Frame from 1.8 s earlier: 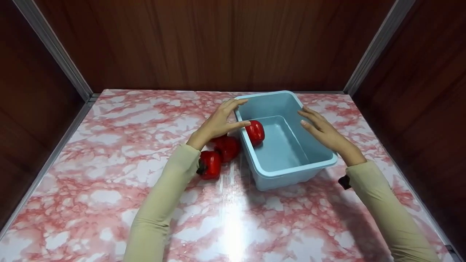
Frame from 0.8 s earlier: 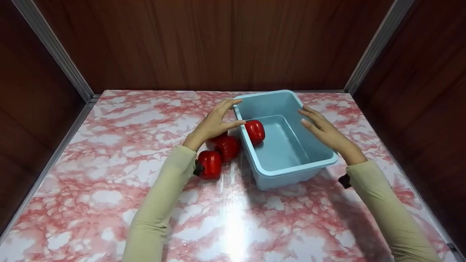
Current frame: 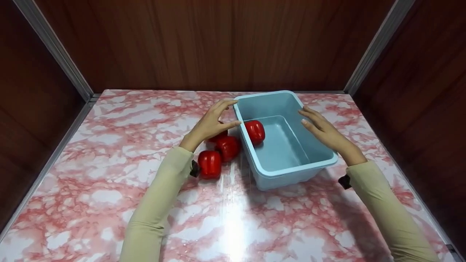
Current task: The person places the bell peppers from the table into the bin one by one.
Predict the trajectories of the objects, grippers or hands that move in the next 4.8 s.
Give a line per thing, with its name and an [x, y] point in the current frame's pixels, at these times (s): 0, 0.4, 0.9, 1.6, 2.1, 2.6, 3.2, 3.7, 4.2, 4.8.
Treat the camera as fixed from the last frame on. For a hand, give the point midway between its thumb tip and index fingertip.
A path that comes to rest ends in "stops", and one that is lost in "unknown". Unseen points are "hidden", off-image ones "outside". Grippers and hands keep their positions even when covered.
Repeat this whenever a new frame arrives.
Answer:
left hand: [242, 111] [238, 112] [234, 113] [229, 115] [228, 117] [226, 119] stops

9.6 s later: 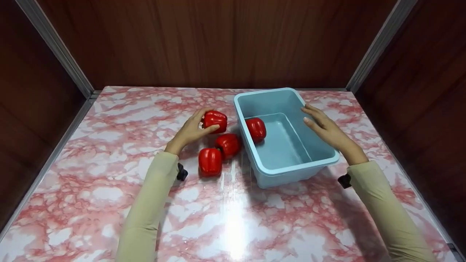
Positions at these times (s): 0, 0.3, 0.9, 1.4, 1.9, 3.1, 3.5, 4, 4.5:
red bell pepper: [215, 122] [215, 122] [216, 120] [219, 119] [219, 119] [221, 118] [221, 117] stops

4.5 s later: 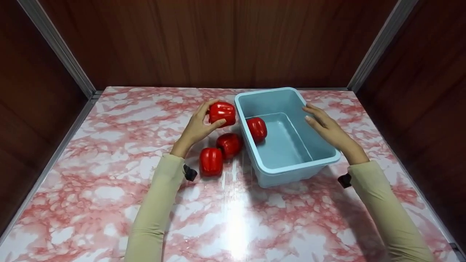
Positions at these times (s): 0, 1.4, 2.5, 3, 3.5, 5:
red bell pepper: [222, 114] [223, 110] [226, 109] [228, 108] [231, 107] [238, 104]
left hand: [226, 108] [225, 104] [228, 104] [230, 103] [234, 102] [240, 99]

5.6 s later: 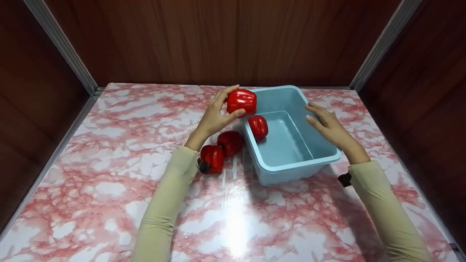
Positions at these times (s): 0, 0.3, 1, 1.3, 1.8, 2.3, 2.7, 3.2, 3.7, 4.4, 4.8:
red bell pepper: [242, 103] [244, 102] [247, 102] [249, 102] [252, 103] [254, 104] [256, 104] [257, 105] [260, 105] stops
left hand: [244, 97] [246, 96] [249, 96] [252, 96] [255, 98] [257, 99] [258, 99] [261, 99] [263, 100] stops

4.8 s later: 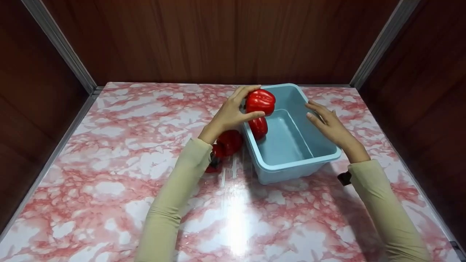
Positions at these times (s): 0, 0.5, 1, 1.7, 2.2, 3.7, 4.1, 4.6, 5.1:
red bell pepper: [260, 103] [262, 104] [263, 105] [280, 142] stops
left hand: [265, 98] [269, 99] [271, 100] [269, 96] [262, 100] [248, 106] [247, 107] [242, 110] [240, 113]

